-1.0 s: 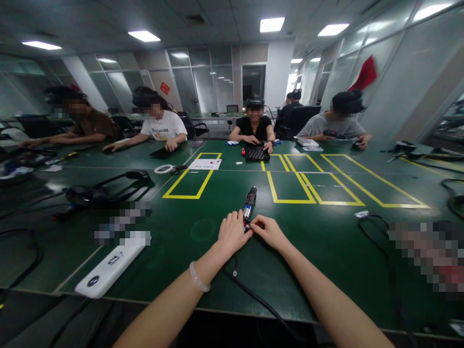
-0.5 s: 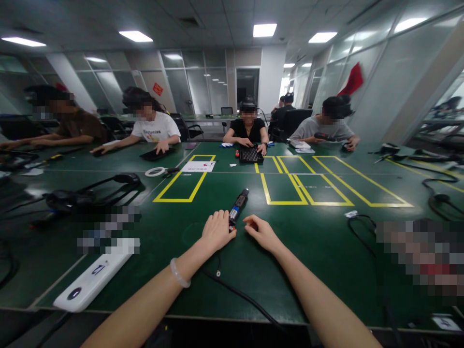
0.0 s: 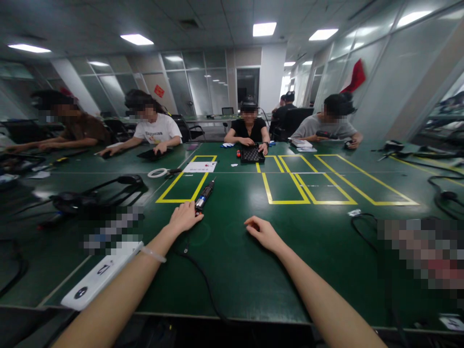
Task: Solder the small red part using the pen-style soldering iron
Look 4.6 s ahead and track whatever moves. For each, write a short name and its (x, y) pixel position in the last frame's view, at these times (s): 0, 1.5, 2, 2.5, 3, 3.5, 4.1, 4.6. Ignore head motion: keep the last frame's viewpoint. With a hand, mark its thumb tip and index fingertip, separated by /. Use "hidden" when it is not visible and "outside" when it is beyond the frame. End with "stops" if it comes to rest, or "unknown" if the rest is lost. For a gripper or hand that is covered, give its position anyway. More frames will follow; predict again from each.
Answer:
black pen-style soldering iron with blue label: (204, 196) (184, 197) (184, 197) (184, 197) (184, 197) (186, 195) (211, 205) (237, 208)
left hand: (203, 214)/(195, 205) (241, 224)/(245, 216) (241, 230)/(247, 221) (242, 228)/(243, 225) (221, 214)/(217, 198) (190, 209)/(181, 206) (218, 224)/(208, 217) (241, 235)/(233, 224)

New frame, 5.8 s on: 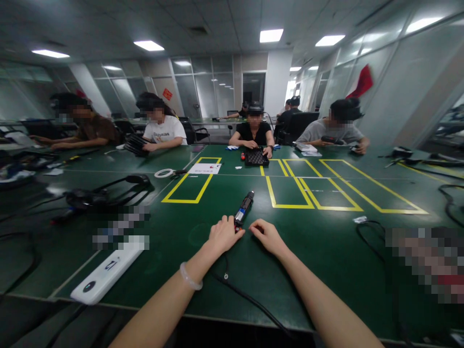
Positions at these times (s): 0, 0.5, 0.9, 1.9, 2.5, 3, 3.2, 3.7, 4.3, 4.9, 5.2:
black pen-style soldering iron with blue label: (244, 209) (212, 199) (191, 194) (193, 192) (189, 198) (189, 198) (189, 198) (189, 198) (191, 195) (212, 203) (233, 208)
left hand: (244, 230)/(233, 224) (212, 215)/(203, 211) (190, 208)/(182, 205) (194, 201)/(191, 202) (245, 231)/(246, 227) (245, 232)/(246, 227) (246, 234)/(249, 229) (243, 228)/(245, 228) (192, 211)/(182, 204) (214, 221)/(206, 216) (234, 232)/(227, 223)

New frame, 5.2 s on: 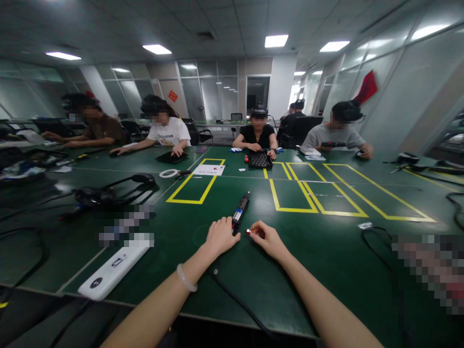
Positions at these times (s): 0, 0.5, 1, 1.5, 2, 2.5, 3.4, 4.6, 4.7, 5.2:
black pen-style soldering iron with blue label: (240, 210) (253, 215) (254, 215) (256, 212) (225, 201) (200, 195) (201, 191) (197, 197) stops
left hand: (239, 233)/(232, 224) (250, 241)/(245, 228) (253, 237)/(245, 228) (254, 232)/(246, 223) (223, 217)/(215, 211) (198, 208)/(190, 205) (210, 201)/(208, 202) (255, 231)/(256, 226) (253, 230)/(254, 226) (227, 215)/(226, 204)
right hand: (252, 235)/(251, 233) (251, 239)/(252, 236) (253, 233)/(252, 238) (260, 225)/(258, 230) (260, 227)/(258, 231) (260, 228)/(257, 232) (258, 228)/(255, 232) (257, 224)/(257, 231) (256, 226)/(256, 228) (254, 230)/(255, 228)

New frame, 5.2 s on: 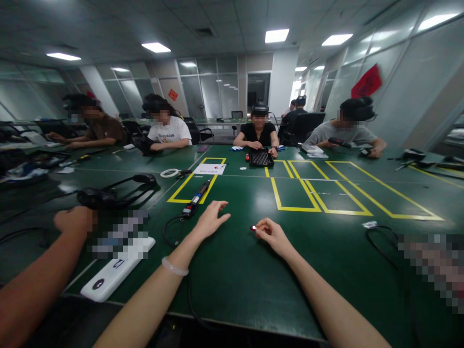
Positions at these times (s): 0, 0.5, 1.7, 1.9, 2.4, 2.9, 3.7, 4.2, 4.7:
black pen-style soldering iron with blue label: (196, 198) (200, 195) (253, 215) (254, 215) (256, 214) (246, 211) (198, 195) (198, 195) (196, 200)
small red part: (253, 228) (253, 230) (250, 237) (250, 239) hidden hidden hidden hidden hidden
left hand: (228, 215)/(227, 204) (202, 212)/(194, 206) (251, 242)/(246, 230) (253, 242)/(247, 228) (256, 237)/(247, 230) (242, 231)/(234, 223) (196, 210)/(188, 204) (195, 207)/(191, 206) (250, 225)/(253, 223)
right hand: (256, 231)/(257, 229) (255, 232)/(256, 230) (252, 239)/(254, 236) (253, 239)/(255, 240) (257, 235)/(255, 237) (262, 232)/(258, 233) (261, 233)/(258, 235) (260, 233)/(257, 235) (260, 233)/(256, 229)

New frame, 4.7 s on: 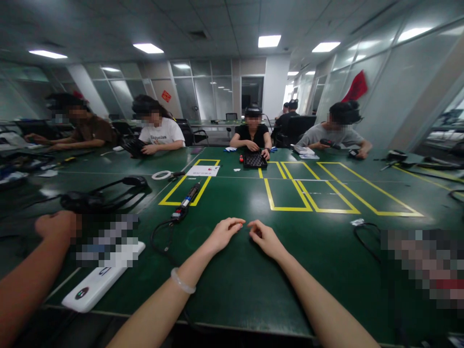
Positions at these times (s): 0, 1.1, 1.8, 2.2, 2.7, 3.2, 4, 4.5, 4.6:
black pen-style soldering iron with blue label: (186, 202) (186, 202) (189, 198) (190, 198) (214, 207) (242, 215) (245, 216) (242, 213) (237, 212)
left hand: (241, 226)/(244, 223) (245, 235)/(247, 232) (193, 212)/(182, 201) (191, 214)/(182, 208) (214, 226)/(207, 217) (241, 240)/(235, 223) (245, 242)/(237, 220) (238, 234)/(231, 223) (233, 232)/(225, 221)
right hand: (251, 234)/(248, 229) (247, 232)/(248, 232) (248, 235)/(248, 232) (247, 236)/(247, 233) (246, 238)/(246, 235) (245, 240)/(247, 238) (243, 239)/(243, 239) (250, 231)/(249, 232) (251, 231)/(248, 233)

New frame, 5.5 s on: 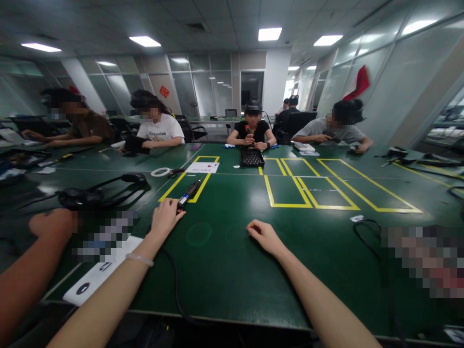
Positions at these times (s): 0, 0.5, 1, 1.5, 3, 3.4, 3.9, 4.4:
black pen-style soldering iron with blue label: (188, 194) (187, 195) (185, 198) (185, 198) (199, 201) (234, 208) (244, 211) (245, 210)
left hand: (184, 211)/(179, 202) (199, 206)/(198, 205) (247, 225)/(251, 216) (249, 229)/(251, 224) (205, 217)/(195, 214) (240, 233)/(229, 223) (248, 238)/(238, 224) (247, 237)/(238, 222)

